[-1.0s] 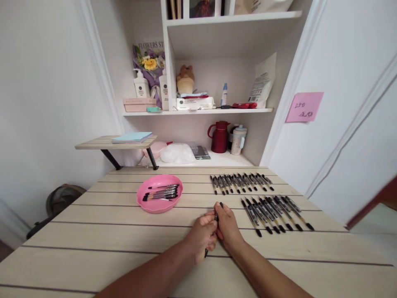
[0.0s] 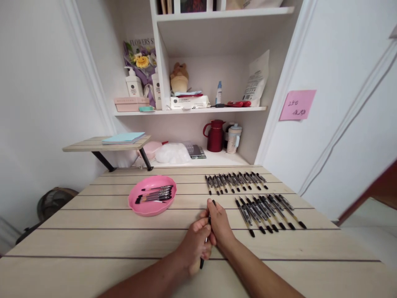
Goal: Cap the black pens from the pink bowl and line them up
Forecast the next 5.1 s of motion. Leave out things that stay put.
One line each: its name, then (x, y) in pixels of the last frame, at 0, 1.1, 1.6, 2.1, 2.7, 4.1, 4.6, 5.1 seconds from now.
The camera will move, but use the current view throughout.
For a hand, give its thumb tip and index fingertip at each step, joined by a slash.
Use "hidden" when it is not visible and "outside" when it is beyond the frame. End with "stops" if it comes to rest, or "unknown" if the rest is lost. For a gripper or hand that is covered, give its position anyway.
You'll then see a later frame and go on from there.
black gel pen: (207, 236) (203, 233) (200, 231) (199, 229) (196, 225) stops
clear and black pen cap: (213, 206) (216, 202) (218, 177) (201, 182) stops
small silver pen tip: hidden (208, 205) (203, 205) (202, 202) (197, 199) stops
left hand: (214, 226)/(215, 222) (205, 216)/(211, 221) (202, 215)/(208, 218) (200, 213)/(206, 217) (197, 209)/(202, 214) stops
right hand: (209, 200)/(207, 213) (220, 194)/(215, 199) (213, 179)/(216, 179) (203, 186)/(202, 184) (199, 193)/(200, 204) (201, 196)/(197, 204) stops

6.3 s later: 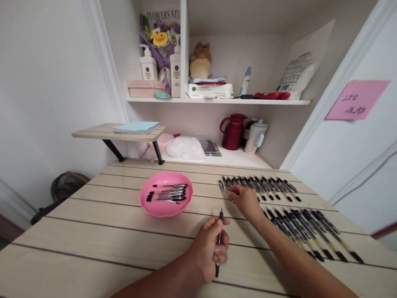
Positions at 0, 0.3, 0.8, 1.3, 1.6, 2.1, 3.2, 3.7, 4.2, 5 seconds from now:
black gel pen: (219, 243) (219, 242) (218, 242) (210, 232) (207, 224) (219, 196) (219, 187) stops
left hand: (223, 220)/(226, 223) (224, 220)/(226, 224) (224, 221)/(226, 223) (211, 211)/(215, 211) (207, 207)/(208, 206) (204, 206)/(210, 204) (207, 206)/(211, 206) (205, 202)/(204, 194) (169, 200)/(169, 203) (240, 241)/(239, 235)
right hand: (228, 193)/(229, 193) (227, 194)/(226, 196) (224, 191)/(224, 192) (223, 221)/(228, 232) (212, 243)/(214, 242) (223, 204)/(220, 200) (220, 193)/(221, 195) (216, 227)/(215, 232) (210, 244)/(206, 249) (229, 212)/(221, 226)

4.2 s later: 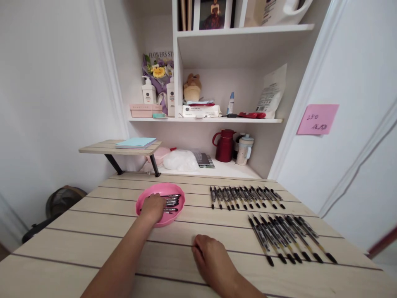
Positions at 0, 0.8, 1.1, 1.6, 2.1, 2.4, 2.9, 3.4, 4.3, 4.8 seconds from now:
black gel pen: hidden (216, 241) (217, 244) (208, 252) (205, 250) (206, 252) (206, 252) (206, 253) (206, 251) (206, 220)
clear and black pen cap: hidden (219, 224) (221, 225) (227, 221) (222, 219) (223, 221) (222, 221) (225, 222) (227, 221) (236, 218)
small silver pen tip: hidden hidden hidden (216, 221) (213, 222) (214, 223) (213, 221) (213, 222) (215, 220) (222, 212)
left hand: (164, 209)/(164, 212) (223, 243)/(225, 240) (225, 247)/(227, 249) (213, 230)/(219, 238) (213, 230)/(214, 240) (212, 228)/(214, 239) (212, 228)/(214, 240) (212, 229)/(213, 239) (213, 228)/(216, 238) (210, 209)/(211, 208)
right hand: (199, 249)/(196, 255) (215, 217)/(209, 232) (220, 216)/(215, 226) (223, 213)/(223, 221) (214, 217)/(217, 224) (214, 219)/(214, 224) (214, 217)/(214, 226) (214, 219)/(213, 224) (216, 218)/(216, 222) (225, 213)/(224, 215)

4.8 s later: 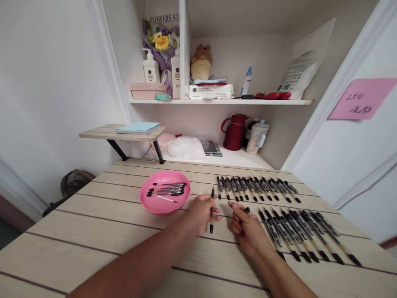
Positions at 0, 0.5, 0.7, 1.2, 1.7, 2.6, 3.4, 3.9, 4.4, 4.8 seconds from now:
black gel pen: (212, 210) (212, 190) (213, 185) (214, 184) (213, 187) (213, 187) (213, 187) (213, 187) (210, 184) (208, 186)
clear and black pen cap: (246, 211) (246, 212) (246, 211) (247, 211) (240, 218) (233, 196) (215, 178) (213, 178) (214, 182) (214, 182)
small silver pen tip: (230, 204) (228, 205) (228, 205) (229, 205) (224, 210) (214, 210) hidden hidden hidden (215, 212)
right hand: (234, 205)/(232, 206) (231, 205)/(229, 207) (231, 205)/(229, 207) (231, 204)/(233, 209) (229, 210)/(232, 220) (228, 186)/(230, 188) (216, 179)/(218, 177) (214, 178)/(217, 176) (212, 190)/(218, 192) (219, 191)/(224, 197)

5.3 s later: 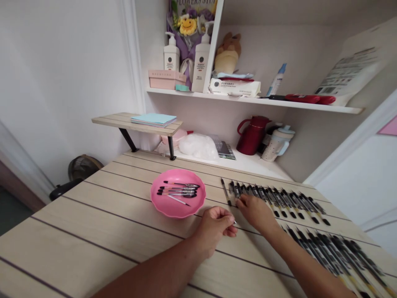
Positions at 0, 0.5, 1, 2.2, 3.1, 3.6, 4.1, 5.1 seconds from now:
small silver pen tip: (235, 223) (233, 217) (233, 198) (229, 198) (234, 197) (233, 198) (235, 197) hidden
left hand: (236, 219)/(231, 220) (232, 213)/(229, 215) stops
right hand: (237, 202)/(240, 211) (238, 217)/(235, 222) (235, 198)/(237, 203) (230, 198)/(233, 204) (237, 197)/(237, 201) (237, 198)/(237, 203) (239, 197)/(238, 199) (230, 198)/(234, 205)

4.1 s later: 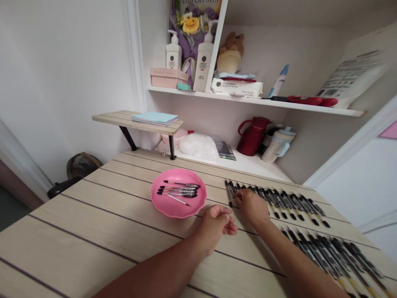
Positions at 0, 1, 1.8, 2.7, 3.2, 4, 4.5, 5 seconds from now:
black gel pen: hidden hidden hidden hidden (270, 270) (262, 285) outside (268, 290)
clear and black pen cap: hidden hidden hidden hidden (286, 264) (284, 269) (289, 276) (284, 262)
left hand: (231, 217)/(230, 213) (233, 216)/(230, 213) (196, 189)/(201, 188) (188, 197)/(186, 190) (280, 280)/(281, 278) (291, 293)/(294, 295) outside (289, 286)/(284, 290)
right hand: (240, 197)/(238, 200) (231, 199)/(234, 205) (244, 272)/(245, 286) (241, 275)/(246, 291) (295, 249)/(281, 255) (291, 247)/(284, 264) (291, 249)/(283, 266) unknown

